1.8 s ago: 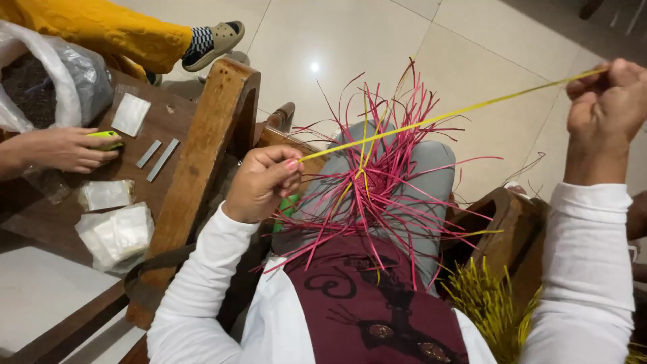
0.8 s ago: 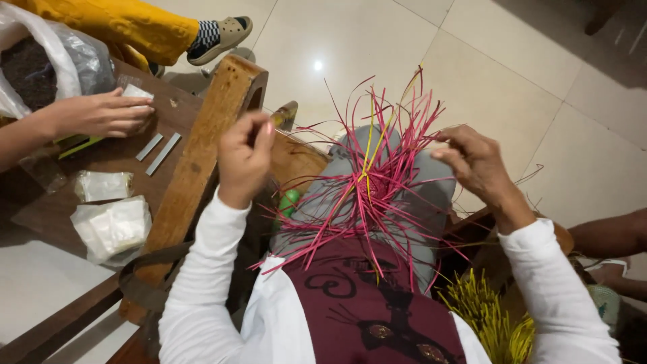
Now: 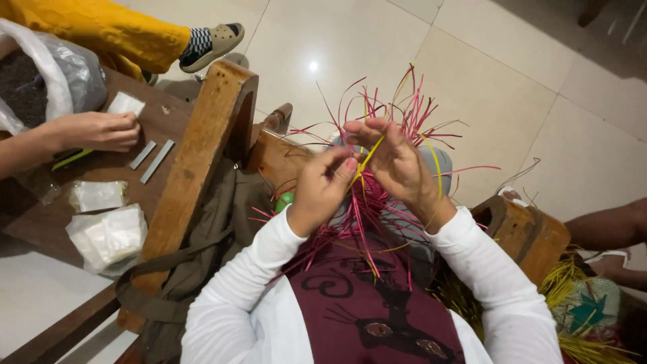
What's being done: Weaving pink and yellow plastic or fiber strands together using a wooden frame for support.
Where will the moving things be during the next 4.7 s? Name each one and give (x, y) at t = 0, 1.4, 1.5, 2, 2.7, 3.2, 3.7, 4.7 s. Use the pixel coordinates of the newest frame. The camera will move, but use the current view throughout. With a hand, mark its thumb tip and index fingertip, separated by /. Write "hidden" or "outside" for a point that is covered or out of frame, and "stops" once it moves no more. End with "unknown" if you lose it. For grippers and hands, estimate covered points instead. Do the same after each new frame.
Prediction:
long yellow fiber strand: (372, 152) (381, 164) (387, 163) (408, 134) (314, 179) (408, 122) (386, 28) (414, 136)
left hand: (357, 161)/(358, 155) (337, 192)/(347, 195) (327, 194)/(336, 196) (285, 166)/(291, 162) (376, 182)/(380, 175) (265, 121)/(270, 115) (375, 141)/(374, 139) (344, 141)/(350, 142)
right hand: (400, 121)/(372, 118) (416, 142)/(419, 145) (449, 134)/(453, 137) (538, 110)/(526, 116) (394, 184)/(387, 179) (555, 129)/(546, 133) (409, 154)/(411, 153) (480, 160)/(479, 152)

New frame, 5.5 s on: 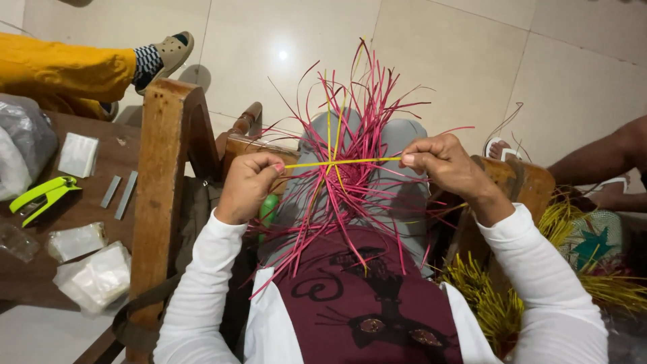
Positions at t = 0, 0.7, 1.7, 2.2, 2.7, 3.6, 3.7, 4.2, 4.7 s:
pink woven piece with loose strands: (346, 179) (346, 179) (346, 179) (346, 179) (346, 179) (346, 179) (346, 179) (346, 179) (338, 168)
long yellow fiber strand: (346, 162) (345, 162) (366, 168) (319, 147) (364, 130) (362, 122) (355, 127) (341, 149) (328, 157)
left hand: (279, 170)/(287, 173) (330, 143)/(331, 139) (311, 186)/(307, 188) (307, 115)/(311, 110) (343, 162)/(348, 159) (297, 152)/(301, 152) (269, 130)/(280, 139) (304, 158)/(307, 158) (320, 159)/(321, 156)
right hand: (407, 160)/(405, 169) (359, 166)/(364, 151) (409, 166)/(400, 174) (326, 170)/(324, 137) (342, 153)/(340, 139) (418, 99)/(417, 101) (420, 119)/(419, 114) (365, 173)/(365, 175) (333, 156)/(330, 146)

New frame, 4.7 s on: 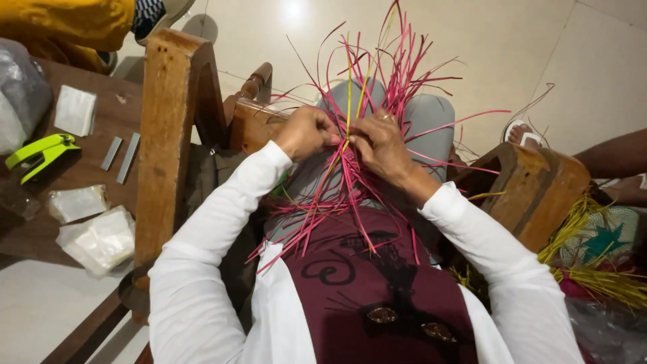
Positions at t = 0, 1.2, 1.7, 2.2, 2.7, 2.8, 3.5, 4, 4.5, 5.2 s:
long yellow fiber strand: (344, 139) (348, 143) (353, 169) (358, 169) (364, 170) (365, 170) (348, 129) (341, 130) (343, 133) (351, 137)
left hand: (334, 139)/(336, 136) (336, 141)/(336, 146) (320, 168)/(324, 167) (331, 176)/(332, 167) (330, 171)/(333, 174) (331, 169)/(333, 174) (337, 134)/(336, 132) (336, 136)/(337, 141) (339, 139)/(339, 144) (346, 131)/(342, 136)
right hand: (350, 138)/(348, 127) (350, 146)/(354, 139) (388, 172)/(384, 176) (392, 172)/(387, 167) (402, 172)/(391, 179) (402, 173)/(391, 178) (350, 138)/(351, 123) (342, 131)/(339, 129) (349, 134)/(343, 131) (361, 146)/(360, 146)

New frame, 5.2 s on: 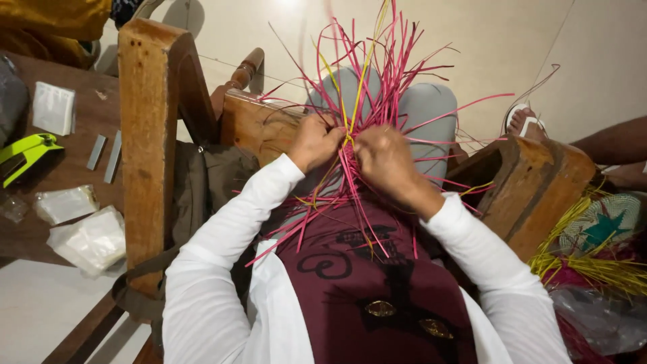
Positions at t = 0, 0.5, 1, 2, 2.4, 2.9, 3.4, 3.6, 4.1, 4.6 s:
long yellow fiber strand: (349, 138) (353, 159) (357, 182) (411, 175) (410, 175) (410, 175) (412, 177) stops
left hand: (343, 130)/(339, 135) (339, 133)/(336, 139) (342, 133)/(339, 127) (338, 126)/(330, 125) (344, 126)/(346, 123) (331, 144)/(333, 140) (343, 139)/(343, 144) (344, 140)/(342, 144) (347, 143)/(350, 139) (345, 139)/(343, 144)
right hand: (359, 148)/(358, 147) (330, 158)/(333, 152) (355, 165)/(361, 163) (351, 146)/(346, 143) (351, 145)/(350, 143) (352, 146)/(350, 146) (351, 150)/(355, 152) (352, 151)/(354, 155) (352, 146)/(350, 137) (354, 162)/(345, 155)

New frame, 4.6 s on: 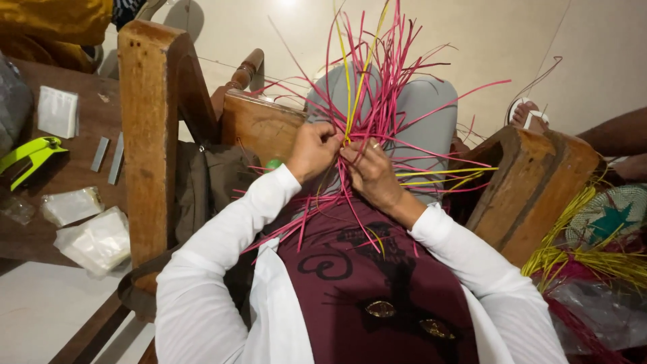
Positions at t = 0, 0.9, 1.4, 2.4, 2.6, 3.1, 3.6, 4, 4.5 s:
pink woven piece with loose strands: (356, 147) (353, 147) (354, 151) (352, 146) (351, 145) (351, 144) (349, 144) (343, 145) (341, 147)
long yellow fiber strand: (409, 175) (346, 138) (358, 118) (340, 143) (338, 142) (338, 141) (334, 141) (331, 137) (329, 139)
left hand: (339, 137)/(337, 142) (337, 137)/(338, 143) (339, 139)/(338, 141) (333, 136)/(333, 145) (331, 137)/(333, 139) (335, 124)/(336, 116) (317, 122)/(316, 121) (328, 142)/(334, 138) (323, 141)/(335, 140)
right hand: (348, 159)/(339, 152) (349, 146)/(343, 148) (406, 95)/(382, 92) (338, 158)/(336, 145) (339, 158)/(336, 146) (339, 156)/(337, 146) (339, 155)/(337, 149) (338, 142)/(336, 138) (334, 149)/(325, 138)

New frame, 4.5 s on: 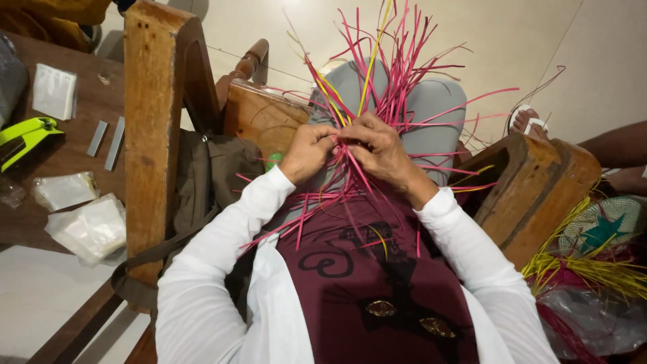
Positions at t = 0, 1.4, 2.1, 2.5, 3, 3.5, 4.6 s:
left hand: (333, 138)/(345, 138) (340, 139)/(342, 143) (334, 131)/(330, 142) (329, 138)/(333, 143) (332, 140)/(336, 143) (331, 139)/(334, 140) (330, 132)/(328, 136)
right hand: (346, 147)/(338, 135) (346, 141)/(349, 142) (332, 168)/(342, 163) (338, 138)/(334, 134) (338, 125)/(338, 126) (339, 125)/(340, 127) (342, 143)/(331, 119)

